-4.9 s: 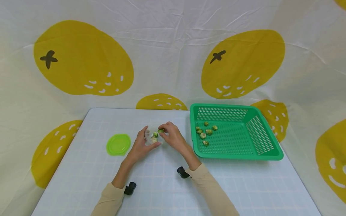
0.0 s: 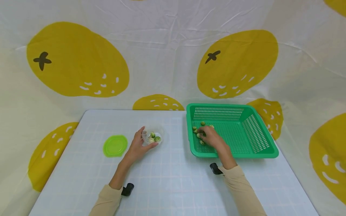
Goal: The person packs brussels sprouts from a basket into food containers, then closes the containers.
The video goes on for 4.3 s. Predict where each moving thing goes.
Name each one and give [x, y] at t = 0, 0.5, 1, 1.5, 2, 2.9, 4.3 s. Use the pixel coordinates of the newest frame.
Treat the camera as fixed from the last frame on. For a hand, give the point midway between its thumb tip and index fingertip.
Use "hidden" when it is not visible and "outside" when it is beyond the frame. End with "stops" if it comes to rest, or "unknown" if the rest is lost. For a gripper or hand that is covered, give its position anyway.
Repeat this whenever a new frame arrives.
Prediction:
pale green brussels sprout: [199, 135] [198, 136] [198, 134] [198, 128] [195, 122] [180, 118] [158, 129]
right hand: [198, 135] [197, 135] [195, 134] [197, 128] [195, 122] [179, 119] [156, 128]

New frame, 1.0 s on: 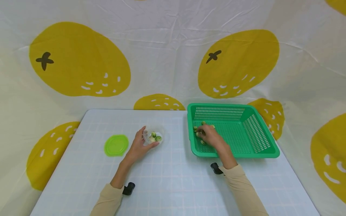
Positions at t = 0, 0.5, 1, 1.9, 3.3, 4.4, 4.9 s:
pale green brussels sprout: [198, 134] [198, 128] [196, 121] [180, 118] [159, 128] [157, 133] [157, 133]
right hand: [196, 134] [198, 128] [195, 122] [180, 119] [157, 128] [156, 133] [156, 133]

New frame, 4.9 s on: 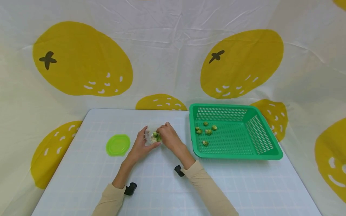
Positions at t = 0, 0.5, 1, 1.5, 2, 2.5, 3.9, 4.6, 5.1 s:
pale green brussels sprout: [205, 143] [205, 143] [205, 143] [205, 143] [205, 143] [205, 143] [204, 139] [198, 123] [189, 118]
right hand: [157, 133] [158, 134] [168, 129] [187, 124] [201, 129] [203, 138] [202, 141] [197, 124] [187, 119]

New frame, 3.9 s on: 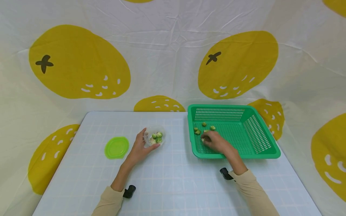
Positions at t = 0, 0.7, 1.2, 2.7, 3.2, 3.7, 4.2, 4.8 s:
pale green brussels sprout: [203, 140] [197, 123] [188, 119] [159, 130] [155, 134] stops
right hand: [201, 142] [195, 124] [186, 120] [156, 131] [153, 135] [156, 133] [160, 130] [174, 121]

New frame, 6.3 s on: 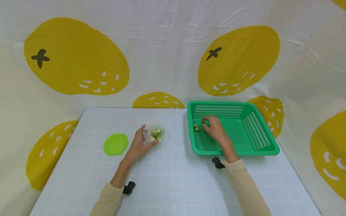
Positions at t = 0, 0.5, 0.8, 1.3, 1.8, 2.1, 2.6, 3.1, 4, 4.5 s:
green brussels sprout: [206, 129] [206, 129] [207, 128] [207, 128] [206, 128] [207, 122] [202, 115] [190, 113] [165, 120] [158, 125]
right hand: [203, 123] [203, 128] [205, 129] [206, 130] [204, 129] [204, 123] [200, 116] [188, 115] [163, 121] [155, 126]

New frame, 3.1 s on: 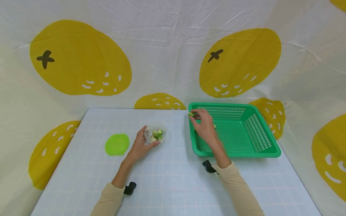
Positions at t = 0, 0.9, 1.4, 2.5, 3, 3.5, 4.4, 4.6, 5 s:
green brussels sprout: [191, 114] [166, 121] [159, 125] [152, 131] stops
right hand: [189, 116] [164, 122] [157, 127] [150, 132] [149, 132] [150, 132] [162, 125] [165, 122] [172, 118]

